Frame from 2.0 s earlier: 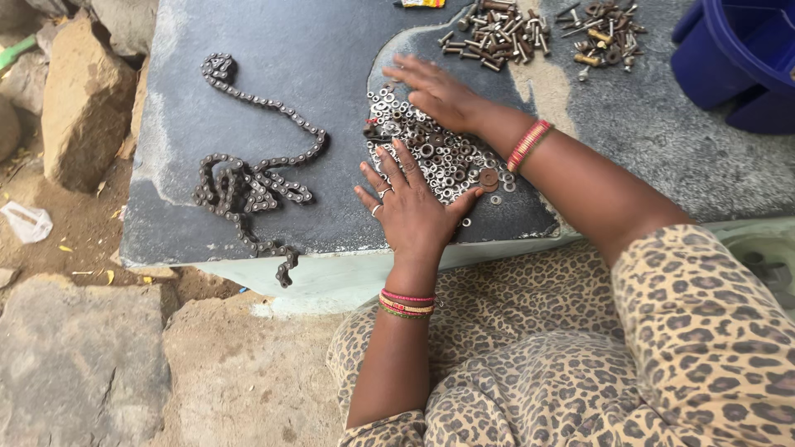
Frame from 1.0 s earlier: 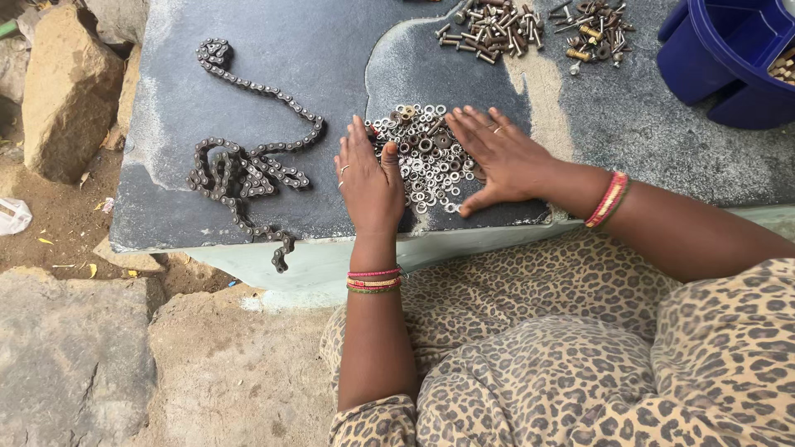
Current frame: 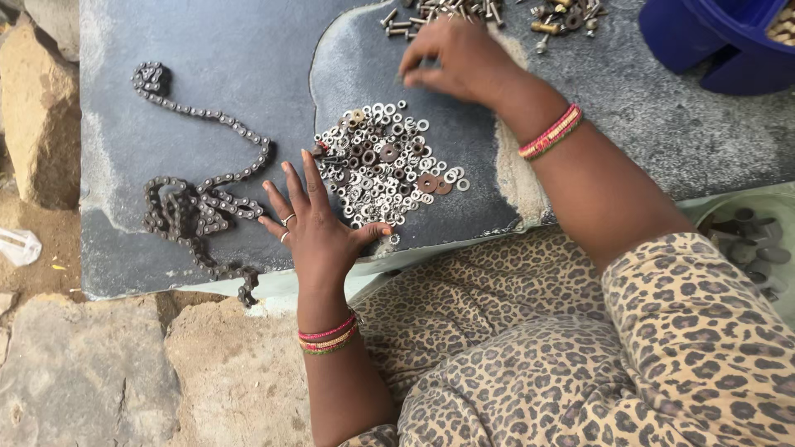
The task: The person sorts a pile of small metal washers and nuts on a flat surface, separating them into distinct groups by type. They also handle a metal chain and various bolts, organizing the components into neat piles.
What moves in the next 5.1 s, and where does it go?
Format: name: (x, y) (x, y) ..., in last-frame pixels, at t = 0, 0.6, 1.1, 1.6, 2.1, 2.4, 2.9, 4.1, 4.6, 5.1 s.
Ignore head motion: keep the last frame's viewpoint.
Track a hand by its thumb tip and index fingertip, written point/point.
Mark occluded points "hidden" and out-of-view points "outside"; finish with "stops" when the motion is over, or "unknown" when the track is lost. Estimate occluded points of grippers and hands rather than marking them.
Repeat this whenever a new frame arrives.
left hand: (399, 234)/(304, 154) (410, 233)/(332, 151) (398, 190)/(382, 163) (410, 210)/(393, 192) (393, 193)/(392, 184) (397, 195)/(391, 182) (357, 200)/(367, 185) (303, 198)/(304, 200) (369, 190)/(361, 182) (374, 184)/(366, 185)

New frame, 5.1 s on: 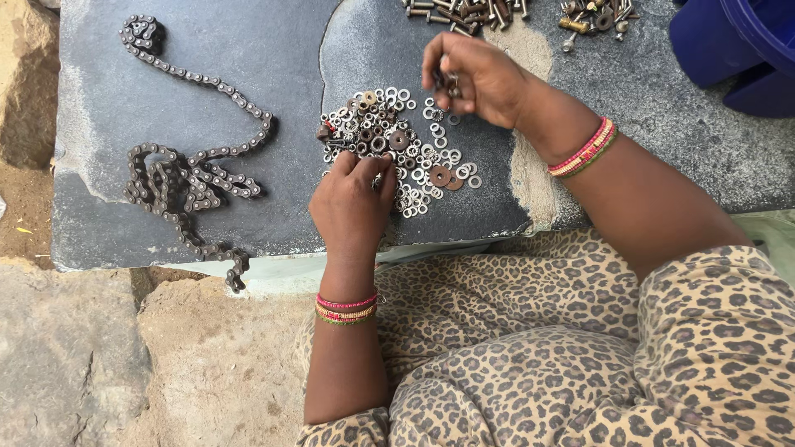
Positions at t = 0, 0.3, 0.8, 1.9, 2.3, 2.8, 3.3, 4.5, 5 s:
first handful of metal nuts: (447, 84) hidden hidden hidden hidden hidden (445, 96) hidden (656, 121)
left hand: (392, 165)/(383, 165) (395, 166)/(387, 158) (399, 168)/(390, 158) (392, 166)/(379, 155) (358, 152)/(353, 145) (319, 165)/(326, 170) (401, 168)/(395, 157) (422, 153)/(414, 149) (660, 140)/(662, 128)
right hand: (432, 76)/(430, 81) (408, 133)/(399, 125) (432, 117)/(429, 102) (428, 128)/(426, 115) (426, 152)/(422, 140) (406, 124)/(403, 117) (428, 89)/(426, 89) (528, 104)/(539, 88) (662, 145)/(667, 124)

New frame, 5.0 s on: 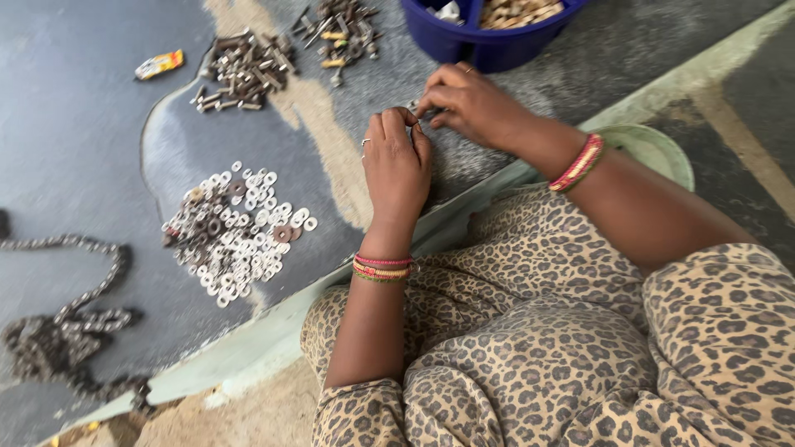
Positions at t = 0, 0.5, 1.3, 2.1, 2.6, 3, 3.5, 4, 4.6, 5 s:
left hand: (412, 131)/(405, 123) (390, 130)/(389, 116) (221, 226)/(213, 221) (254, 284)/(239, 269) (237, 282)/(233, 261) (256, 274)/(244, 253) (252, 267)/(243, 256) (214, 275)/(216, 265) (185, 268)/(183, 265) (167, 287)/(169, 287)
right hand: (432, 129)/(424, 113) (419, 136)/(408, 109) (334, 160)/(330, 143) (269, 186)/(249, 187) (263, 208)/(253, 211) (246, 217)/(238, 210) (268, 235)/(262, 223) (247, 225)/(250, 216) (258, 228)/(262, 209) (245, 190)/(244, 200)

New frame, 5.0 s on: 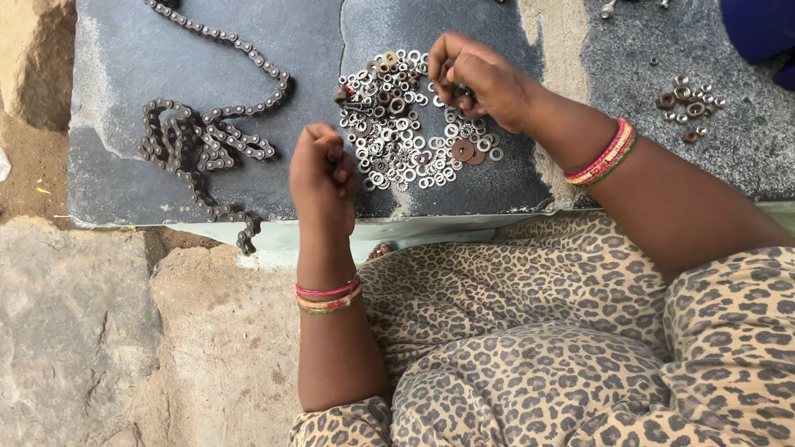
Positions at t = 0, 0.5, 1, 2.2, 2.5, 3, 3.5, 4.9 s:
second handful of metal nuts: (457, 87) hidden hidden hidden hidden (442, 92) hidden (441, 70)
small bunch of dark nuts: (335, 164) (336, 156) (337, 148) (316, 149) hidden hidden hidden hidden
left hand: (330, 137)/(332, 137) (401, 151)/(387, 146) (321, 130)/(327, 132) (290, 133)/(304, 141) (366, 155)/(353, 153) (371, 165)/(352, 156) (300, 125)/(302, 139) (361, 102)/(356, 101)
right hand: (451, 77)/(441, 87) (423, 120)/(431, 113) (424, 104)/(434, 90) (398, 133)/(383, 120) (410, 126)/(406, 117) (427, 111)/(431, 106) (393, 186)/(382, 178) (430, 55)/(430, 67)

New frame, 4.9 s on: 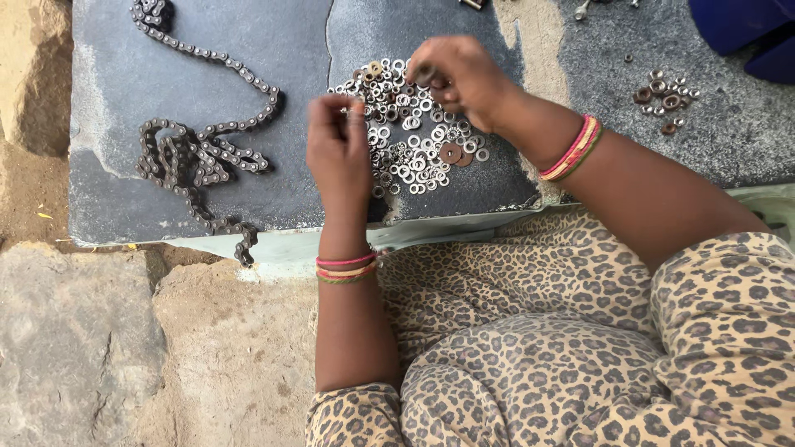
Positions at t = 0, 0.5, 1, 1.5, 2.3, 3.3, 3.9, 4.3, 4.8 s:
first handful of metal nuts: (665, 98) (665, 98) (665, 98) (703, 101) (689, 108) (759, 96) (698, 106) (723, 67) (723, 67)
second handful of metal nuts: (430, 77) (511, 82) (599, 87) (692, 92) hidden hidden hidden hidden hidden
left hand: (354, 111)/(349, 110) (382, 116)/(369, 99) (383, 118)/(373, 114) (378, 122)/(364, 112) (412, 122)/(398, 108) (699, 91)/(722, 51) outside (313, 116)/(329, 95) (367, 144)/(357, 119)
right hand: (418, 63)/(420, 74) (401, 123)/(400, 100) (601, 77)/(611, 52) (656, 110)/(661, 73) (618, 116)/(630, 88) (653, 98)/(664, 38) (638, 78)/(640, 53) (456, 106)/(434, 89) (432, 119)/(418, 107)

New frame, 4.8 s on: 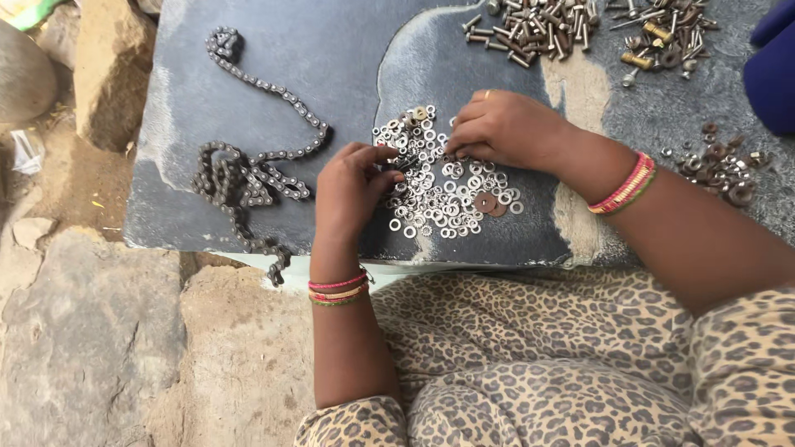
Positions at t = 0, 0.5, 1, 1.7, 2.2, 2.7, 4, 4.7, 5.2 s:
left hand: (400, 179)/(394, 156) (369, 154)/(367, 145) (463, 170)/(454, 150) (426, 145)/(419, 130) (422, 149)/(419, 147) (430, 159)/(422, 154) (501, 172)/(489, 157) (372, 181)/(383, 170) (375, 187)/(382, 175)
right hand: (460, 163)/(449, 151) (491, 92)/(481, 98) (476, 144)/(473, 134) (470, 143)/(478, 132) (449, 145)/(451, 127) (485, 117)/(477, 121) (475, 125)/(449, 156) (434, 174)/(422, 172) (428, 172)/(431, 159)

